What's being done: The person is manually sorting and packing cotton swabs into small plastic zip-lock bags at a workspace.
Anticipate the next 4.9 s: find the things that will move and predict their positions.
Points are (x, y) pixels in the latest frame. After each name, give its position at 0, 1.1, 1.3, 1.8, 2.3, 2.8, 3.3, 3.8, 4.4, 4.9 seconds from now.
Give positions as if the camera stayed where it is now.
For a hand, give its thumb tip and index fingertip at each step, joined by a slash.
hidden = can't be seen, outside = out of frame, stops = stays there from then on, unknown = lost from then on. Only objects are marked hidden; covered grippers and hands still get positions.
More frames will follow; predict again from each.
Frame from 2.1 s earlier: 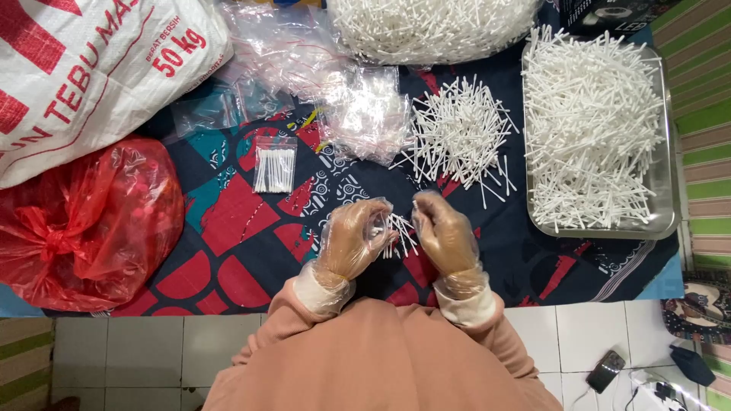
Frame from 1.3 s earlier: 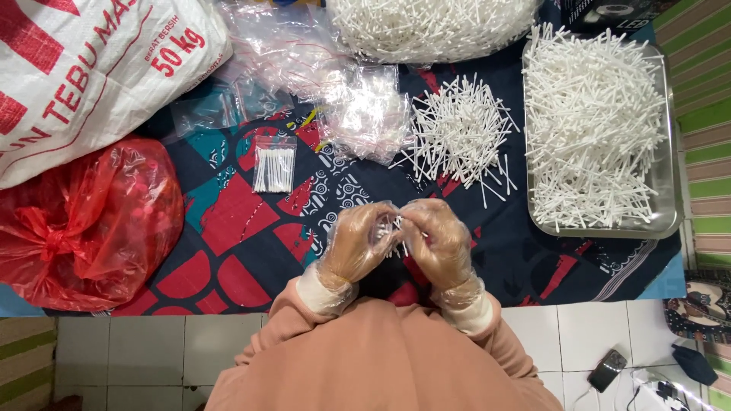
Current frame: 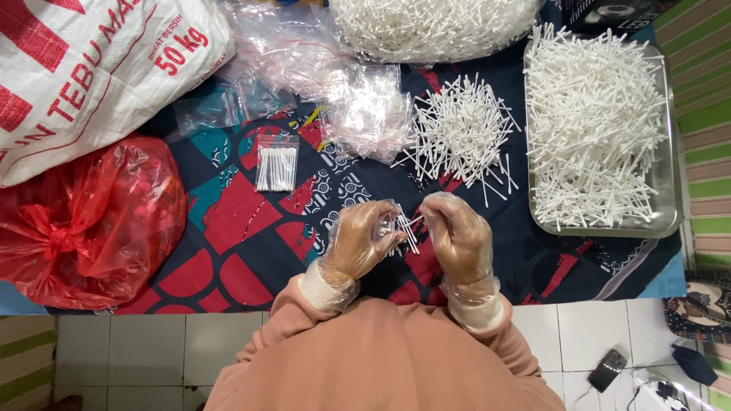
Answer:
small clear zip-lock bag: (385, 226) (381, 226) (384, 227) (390, 226) (391, 228) (393, 232) (389, 231) (370, 224) (373, 228) (387, 240)
left hand: (410, 234)/(397, 213) (404, 232)/(390, 213) (407, 233)/(394, 214) (413, 232)/(402, 213) (416, 234)/(404, 214) (417, 239)/(408, 219) (411, 238)/(405, 216) (395, 226)/(383, 210) (394, 231)/(387, 214) (412, 245)/(407, 223)
right hand: (424, 208)/(424, 206) (402, 226)/(407, 224) (407, 227)/(412, 228) (423, 231)/(405, 207) (442, 209)/(443, 202) (405, 232)/(416, 237) (392, 228)/(395, 229) (408, 228)/(411, 222) (420, 224)/(413, 202) (394, 242)/(404, 238)

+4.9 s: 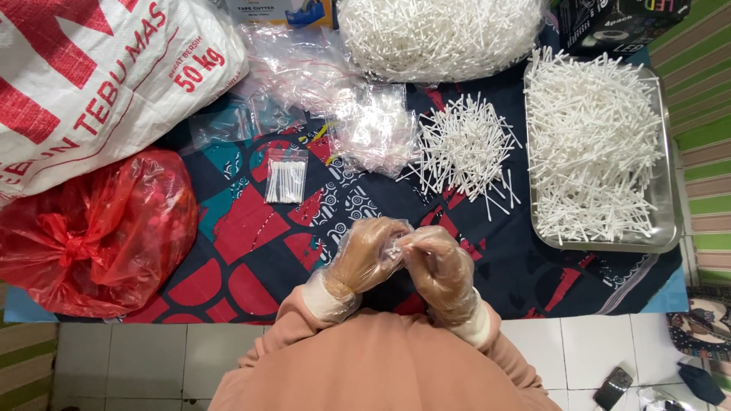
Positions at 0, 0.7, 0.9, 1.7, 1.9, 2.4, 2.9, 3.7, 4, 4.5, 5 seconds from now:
small clear zip-lock bag: (392, 248) (380, 238) (380, 237) (385, 247) (383, 244) (367, 236) (368, 238) (381, 247) (363, 237) (367, 239) (381, 241)
left hand: (416, 252)/(411, 231) (406, 239)/(396, 221) (406, 241)/(394, 222) (411, 249)/(403, 229) (404, 251)/(397, 227) (395, 238)/(381, 222) (392, 239)/(383, 224) (402, 255)/(395, 232) (391, 240)/(378, 222) (393, 243)/(382, 226) (404, 246)/(396, 228)
right hand: (399, 248)/(409, 244) (405, 249)/(410, 240) (410, 244)/(415, 246) (389, 246)/(393, 243) (384, 248)/(383, 244) (389, 241)/(403, 233) (404, 235)/(405, 229) (382, 252)/(381, 249) (397, 237)/(403, 229) (407, 239)/(406, 232) (428, 233)/(438, 234)

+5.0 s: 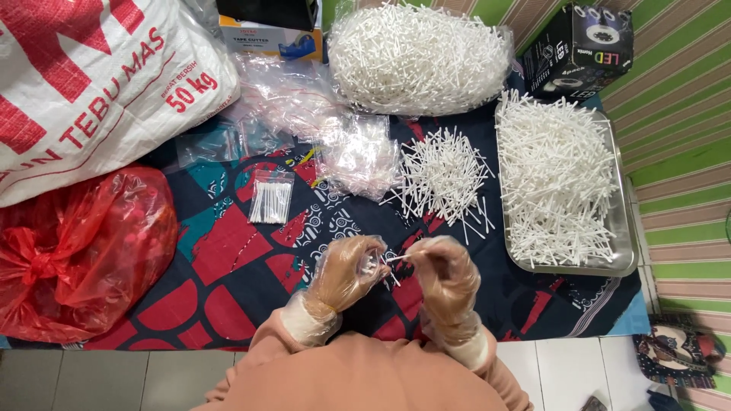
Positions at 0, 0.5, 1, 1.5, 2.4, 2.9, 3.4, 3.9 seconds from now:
small clear zip-lock bag: (369, 263) (370, 263) (355, 260) (368, 259) (374, 260) (379, 246) (381, 251) (387, 261)
white cotton swab: (397, 258) (379, 258) hidden hidden hidden hidden hidden hidden
white cotton swab: hidden hidden (378, 260) (399, 257) hidden hidden hidden hidden
left hand: (391, 267)/(384, 250) (387, 266)/(379, 250) (380, 261)/(370, 245) (390, 261)/(382, 245) (391, 268)/(387, 251) (391, 260)/(377, 254) (396, 261)/(389, 252) (393, 270)/(392, 267)
right hand: (414, 253)/(423, 254) (387, 250)/(384, 250) (377, 261)/(381, 262) (418, 247)/(428, 250) (378, 261)/(379, 232) (358, 257)/(367, 255) (382, 259)/(385, 263) (386, 264)/(388, 270)

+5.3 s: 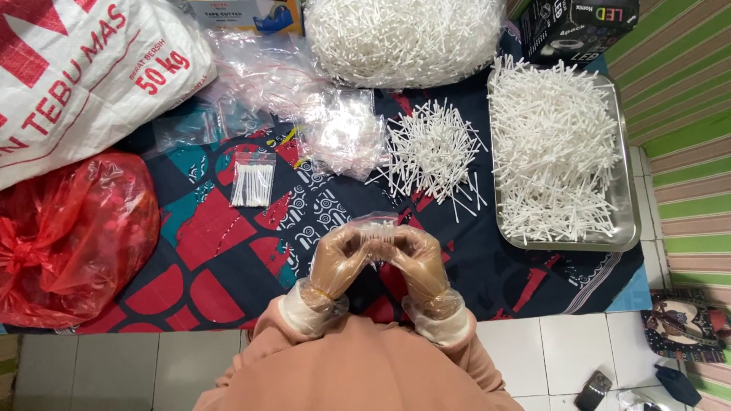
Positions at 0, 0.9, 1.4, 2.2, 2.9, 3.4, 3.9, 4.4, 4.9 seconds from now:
small clear zip-lock bag: (377, 232) (363, 229) (367, 226) (374, 232) (380, 241) (381, 254) (373, 242) (365, 228) (361, 221)
white cotton swab: (455, 209) (455, 209) (455, 203) (434, 219) (404, 241) (385, 248) hidden hidden hidden
white cotton swab: hidden hidden hidden hidden hidden hidden hidden (399, 187) (396, 206)
left hand: (394, 240)/(384, 239) (394, 233)/(395, 221) (394, 235)/(397, 230) (393, 235)/(398, 229) (397, 254)/(394, 253) (398, 264)/(397, 269) (393, 248)/(397, 238) (383, 240)/(383, 225) (383, 231)/(382, 232)
right hand: (367, 248)/(375, 244) (380, 251)/(380, 243) (449, 217)/(458, 216) (390, 253)/(386, 252) (410, 230)/(413, 232) (396, 242)/(410, 247) (376, 252)/(372, 240) (400, 193)/(403, 184) (401, 223)/(409, 223)

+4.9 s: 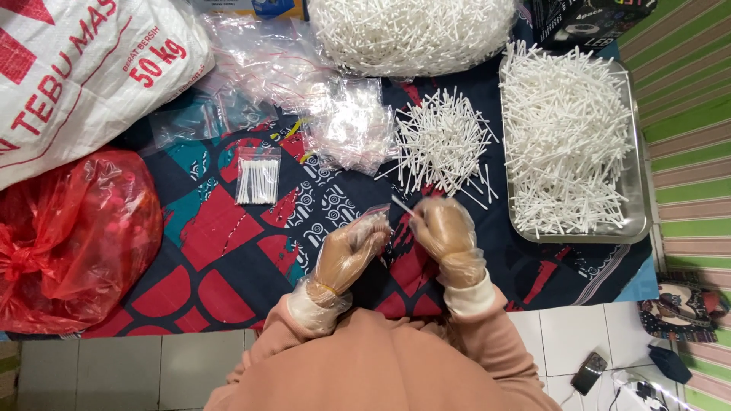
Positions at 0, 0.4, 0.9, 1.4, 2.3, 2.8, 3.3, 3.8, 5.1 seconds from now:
small clear zip-lock bag: (370, 225) (369, 223) (380, 235) (378, 248) (367, 234) (355, 229) (359, 233) (365, 236) (381, 256)
white cotton swab: (402, 205) (393, 223) (414, 231) (385, 248) hidden hidden hidden hidden hidden
white cotton swab: (387, 172) (387, 172) (387, 172) (387, 172) (385, 175) (379, 208) (387, 229) (421, 221) (388, 256)
left hand: (393, 236)/(392, 236) (382, 231)/(392, 234) (387, 241)/(401, 230) (388, 254)/(396, 264) (378, 243)/(385, 226) (369, 241)/(372, 221) (373, 242)/(376, 223) (378, 243)/(384, 225) (390, 269)/(403, 267)
right hand: (408, 222)/(416, 223) (395, 219)/(400, 216) (436, 216)/(450, 220) (377, 245)/(388, 244) (400, 175)/(390, 173) (391, 213)/(388, 211) (401, 236)/(404, 232) (437, 225)/(434, 226) (394, 256)/(409, 255)

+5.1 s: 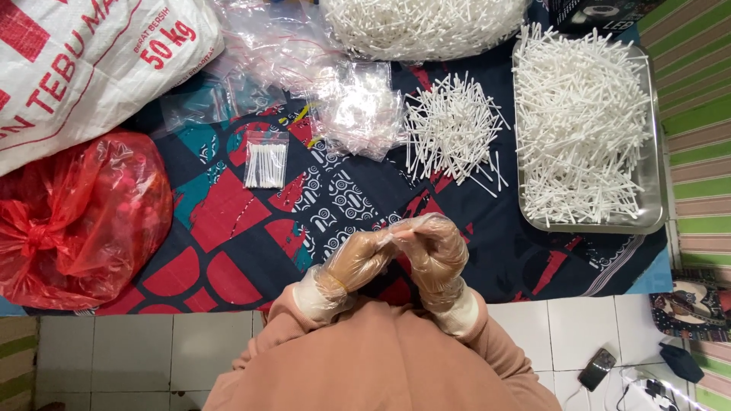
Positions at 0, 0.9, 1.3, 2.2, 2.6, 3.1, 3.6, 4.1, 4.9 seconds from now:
left hand: (394, 248)/(407, 246) (391, 242)/(400, 245) (388, 225)/(404, 219) (396, 231)/(396, 223) (386, 232)/(385, 228) (384, 226)/(387, 224) (395, 236)/(396, 233) stops
right hand: (398, 231)/(413, 231) (382, 228)/(386, 229) (409, 220)/(415, 194) (391, 234)/(395, 227) (401, 223)/(395, 227) (416, 217)/(410, 223) (400, 229)/(400, 235) (400, 234)/(400, 240) (377, 248)/(363, 247)

